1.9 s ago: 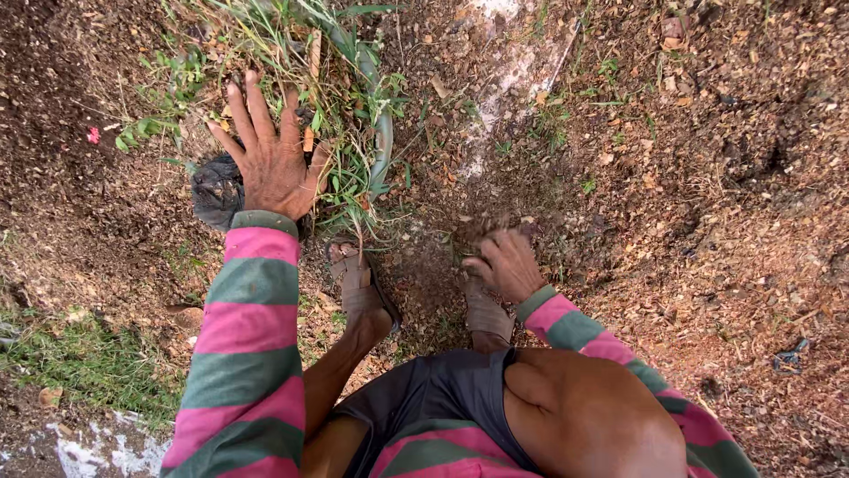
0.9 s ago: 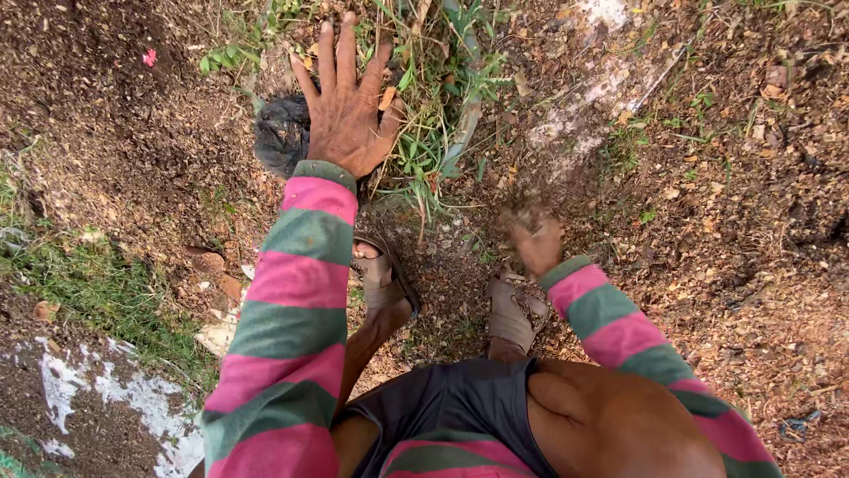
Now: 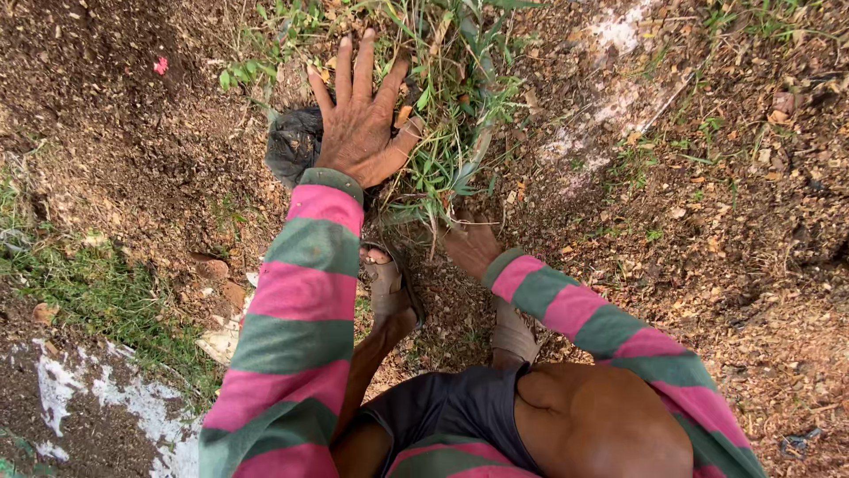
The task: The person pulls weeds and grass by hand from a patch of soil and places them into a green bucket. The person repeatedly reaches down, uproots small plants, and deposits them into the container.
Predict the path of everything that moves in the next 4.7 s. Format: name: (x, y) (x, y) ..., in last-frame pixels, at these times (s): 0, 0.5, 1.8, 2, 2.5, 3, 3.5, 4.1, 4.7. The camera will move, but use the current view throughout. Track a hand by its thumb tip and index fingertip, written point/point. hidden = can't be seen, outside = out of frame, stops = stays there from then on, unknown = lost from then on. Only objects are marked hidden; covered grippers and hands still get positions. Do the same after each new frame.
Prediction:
green bucket filled with weeds: (382, 86) (382, 86) (364, 83) (351, 91) (362, 108) (358, 153) (320, 6) outside outside
left hand: (418, 130)/(401, 66) (417, 141)/(395, 71) (312, 174)/(309, 167) (308, 180)/(311, 182) (345, 185)/(351, 189) (384, 246)/(382, 241) (352, 136)/(352, 119) (273, 29)/(273, 20) outside
right hand: (461, 245)/(445, 228) (444, 226)/(440, 213) (438, 167)/(443, 88) (640, 147)/(708, 95) (742, 257)/(813, 252) (721, 295)/(784, 296) (713, 317)/(771, 315) (730, 270)/(752, 263) outside

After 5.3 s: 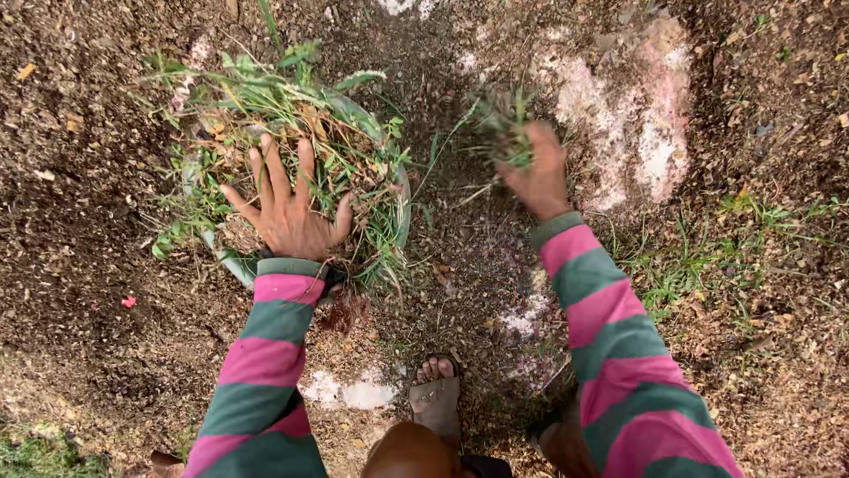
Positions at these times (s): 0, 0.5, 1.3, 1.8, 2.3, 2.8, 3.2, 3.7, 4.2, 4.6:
tuft of long grass: (511, 133) (517, 193) hidden hidden hidden hidden hidden hidden hidden hidden
left hand: (346, 199)/(302, 141) (346, 190)/(297, 140) (302, 206)/(270, 163) (331, 204)/(287, 199) (336, 205)/(286, 163) (332, 202)/(283, 170) (331, 202)/(289, 181) (325, 198)/(282, 169) stops
right hand: (500, 156)/(509, 139) (518, 221)/(520, 189) (345, 274)/(319, 215) (513, 125)/(508, 123) (407, 143)/(398, 118) (568, 216)/(576, 199) (496, 186)/(502, 178) (542, 249)/(570, 213) (536, 276)/(530, 259) (550, 228)/(558, 222)

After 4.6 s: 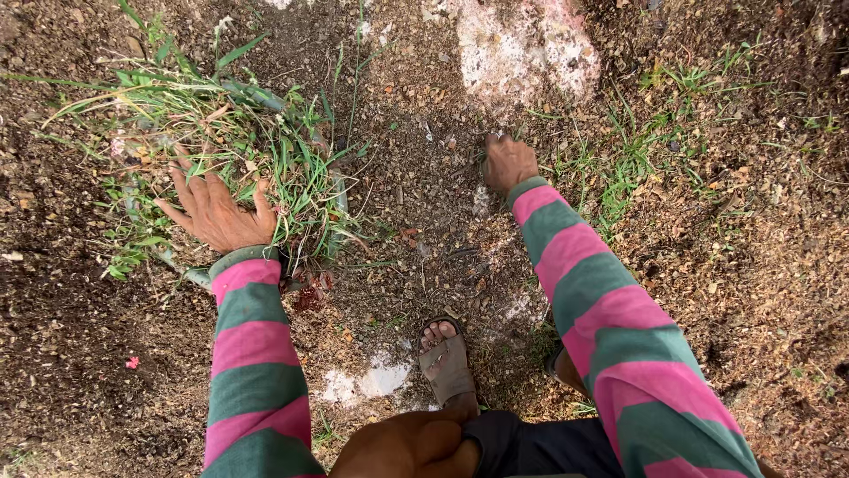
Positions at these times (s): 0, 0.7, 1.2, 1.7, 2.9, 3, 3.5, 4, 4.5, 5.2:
bunch of thin grass and weeds: (626, 170) (626, 170) (626, 170) (626, 170) (636, 143) (631, 142) (627, 168) (627, 168) (609, 131) (557, 214)
left hand: (257, 178)/(210, 169) (259, 177)/(209, 166) (257, 176)/(212, 172) (254, 176)/(203, 156) (257, 164)/(211, 154) (256, 168)/(206, 148) (254, 159)/(210, 152) (251, 159)/(212, 150) (254, 157)/(212, 152) (250, 155)/(204, 146)
right hand: (493, 157)/(500, 149) (536, 173)/(538, 170) (508, 183)/(520, 178) (532, 184)/(532, 178) (555, 179)/(582, 182) (559, 177)/(587, 180) (482, 234)/(474, 224) (531, 191)/(544, 188) (616, 147)/(636, 137) (560, 220)/(566, 208)

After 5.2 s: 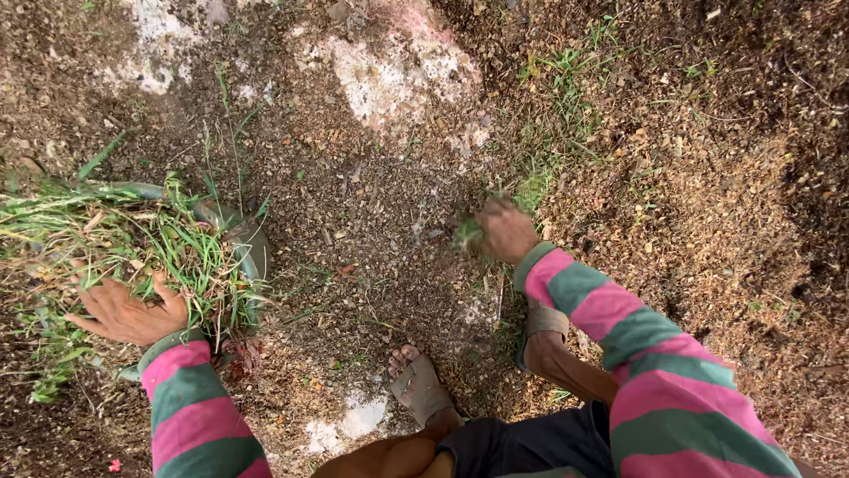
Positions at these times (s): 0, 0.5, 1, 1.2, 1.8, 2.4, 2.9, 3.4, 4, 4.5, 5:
bunch of thin grass and weeds: (471, 234) (552, 121) (564, 98) (570, 101) (512, 152) (514, 150) (426, 290) (461, 244) (511, 201) (519, 190) (525, 171)
left hand: (151, 274)/(111, 276) (153, 270)/(135, 282) (151, 271)/(126, 276) (152, 270)/(133, 283) (158, 265)/(116, 266) (156, 266)/(117, 270) (151, 267)/(123, 278) (149, 260)/(106, 265) (149, 258)/(98, 262) (151, 256)/(101, 259) (147, 261)/(109, 266)
right hand: (479, 237)/(483, 224) (537, 149)/(579, 106) (556, 118)/(584, 103) (563, 128)/(578, 131) (492, 169)/(538, 132) (514, 158)/(532, 161) (434, 298)/(437, 282) (454, 257)/(462, 227) (489, 227)/(521, 161) (517, 208)/(525, 174) (525, 192)/(533, 169)

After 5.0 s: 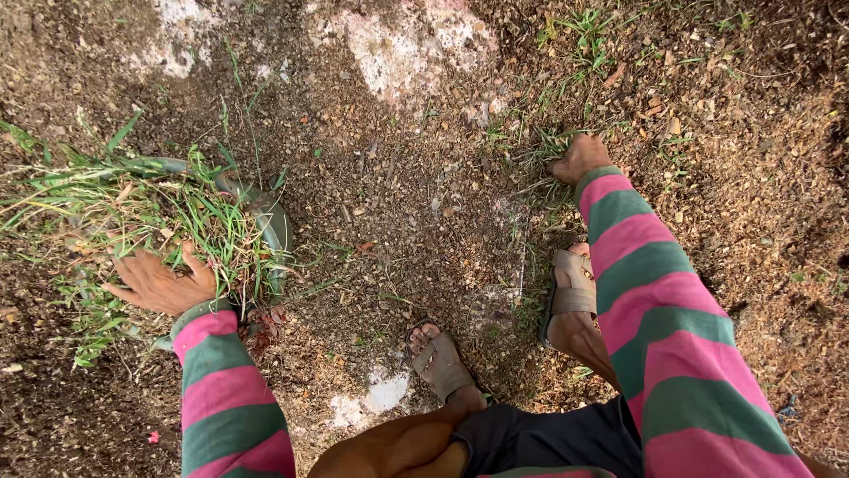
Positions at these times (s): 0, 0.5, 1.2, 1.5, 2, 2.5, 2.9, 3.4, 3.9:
bunch of thin grass and weeds: (554, 149) (370, 285) hidden hidden hidden hidden hidden hidden hidden
left hand: (181, 245)/(148, 250) (164, 248)/(132, 242) (209, 241)/(131, 222) (224, 236)/(137, 216) (226, 235)/(139, 215) (232, 240)/(146, 224) (234, 241)/(151, 226) (228, 263)/(134, 251) (302, 299)/(207, 307)
right hand: (555, 171)/(563, 146) (344, 296)/(355, 273) (342, 259)/(344, 223) (497, 233)/(511, 225) (536, 215)/(536, 229) (527, 149)/(538, 150) (604, 187)/(613, 191) (536, 227)/(543, 167) (525, 170)/(540, 164)

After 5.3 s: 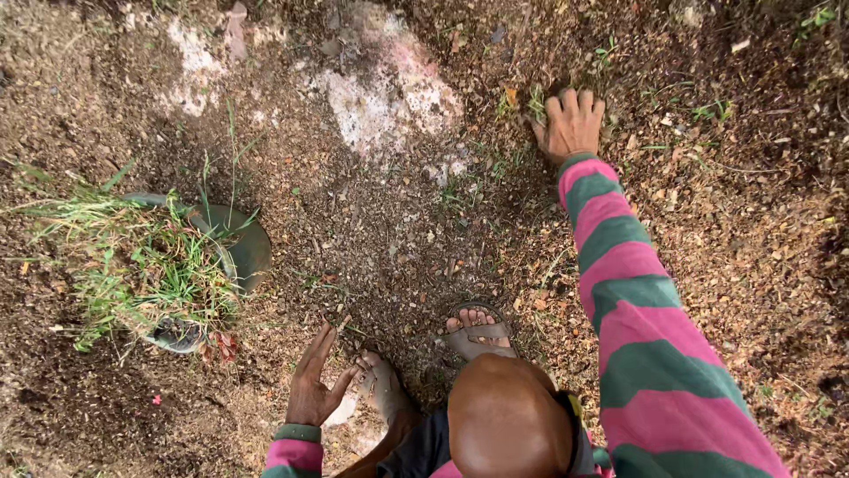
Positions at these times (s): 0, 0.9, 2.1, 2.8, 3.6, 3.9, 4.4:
small leafy weed clump: (539, 106) (532, 189) (493, 237) (580, 110) (538, 146) (542, 136) (518, 148)
right hand: (536, 118)/(557, 104) (517, 202)/(538, 196) (513, 241)/(503, 223) (568, 115)/(600, 94) (524, 165)/(547, 134) (535, 154)/(555, 144) (500, 155)/(517, 143)

